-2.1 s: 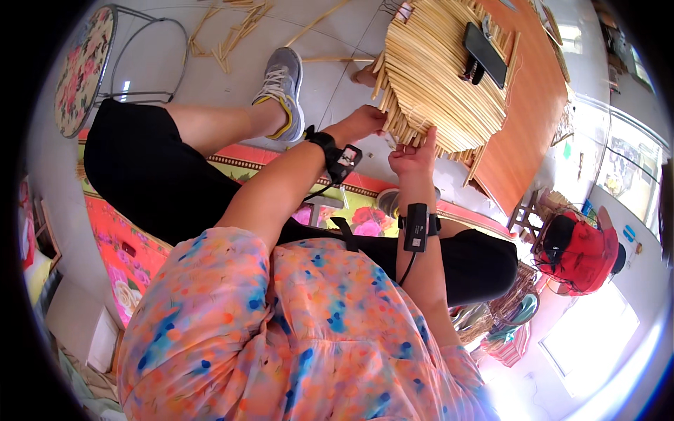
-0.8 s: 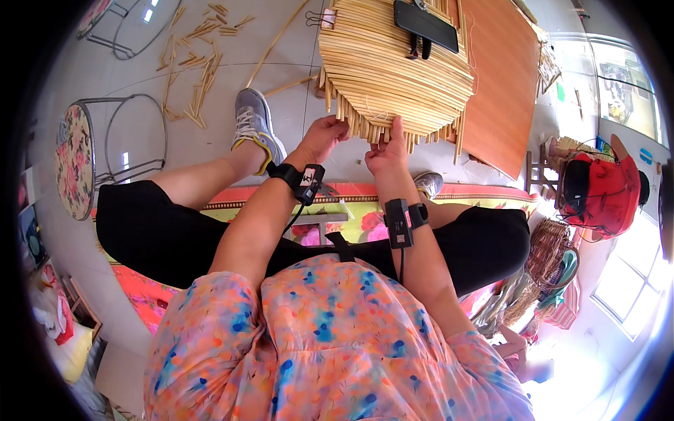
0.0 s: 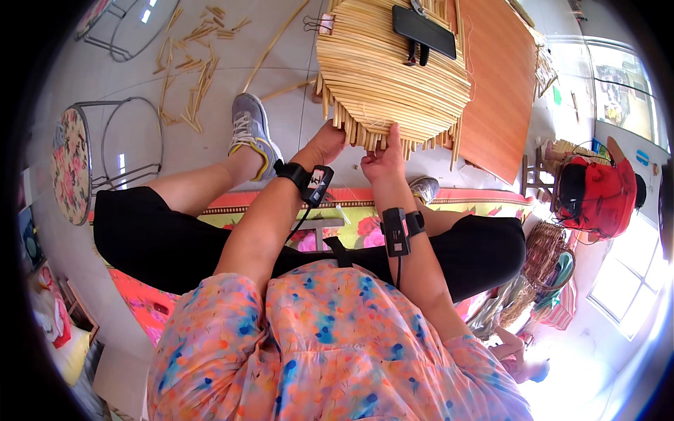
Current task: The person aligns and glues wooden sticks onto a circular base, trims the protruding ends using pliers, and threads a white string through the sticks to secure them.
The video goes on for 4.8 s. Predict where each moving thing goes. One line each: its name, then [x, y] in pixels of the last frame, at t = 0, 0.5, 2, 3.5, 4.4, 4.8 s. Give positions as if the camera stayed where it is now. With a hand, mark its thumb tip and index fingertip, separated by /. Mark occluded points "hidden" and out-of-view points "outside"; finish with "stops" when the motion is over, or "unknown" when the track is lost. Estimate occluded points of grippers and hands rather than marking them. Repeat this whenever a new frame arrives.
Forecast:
white string: [366, 116] [367, 117] [348, 137] [356, 181] [399, 253] [435, 253]
left hand: [361, 129]/[364, 120] [359, 134]/[365, 120] [340, 142]/[337, 146] [361, 160]/[360, 169] [399, 239]/[413, 235] [405, 247]/[414, 244]
right hand: [397, 122]/[384, 127] [397, 122]/[383, 129] [375, 165]/[375, 165] [366, 194]/[354, 187] [427, 272]/[430, 274] [452, 277]/[459, 271]

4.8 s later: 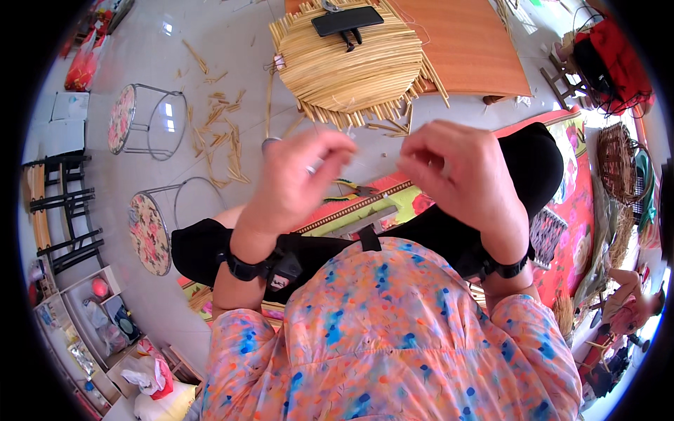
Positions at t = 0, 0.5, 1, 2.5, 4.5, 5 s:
white string: [371, 147] [317, 124] [349, 161] [362, 177] [351, 147] [353, 146]
left hand: [343, 156]/[348, 150] [286, 113]/[294, 113] [319, 146]/[321, 146] [354, 241]/[356, 236] [352, 168]/[351, 168] [358, 173]/[356, 174]
right hand: [409, 163]/[417, 155] [336, 127]/[335, 116] [385, 176]/[387, 175] [362, 143]/[361, 148] [367, 137]/[365, 142] [385, 139]/[385, 140]

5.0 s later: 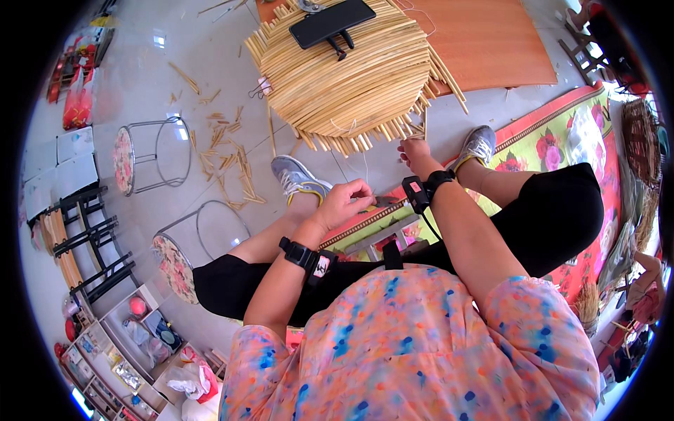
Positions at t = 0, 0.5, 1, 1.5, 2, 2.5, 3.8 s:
white string: [364, 160] [368, 164] [370, 162] [382, 172] [382, 173] [363, 168] [356, 159]
left hand: [371, 198]/[369, 199] [375, 204]/[374, 202] [372, 200]/[370, 199] [371, 213]/[367, 213] [369, 214]/[367, 214] [357, 203]/[356, 202] [354, 171]/[352, 170]
right hand: [399, 141]/[399, 141] [365, 150]/[358, 151] [375, 150]/[373, 151] [405, 178]/[408, 184] [427, 191]/[429, 188] [394, 191]/[405, 179] [389, 140]/[364, 101]

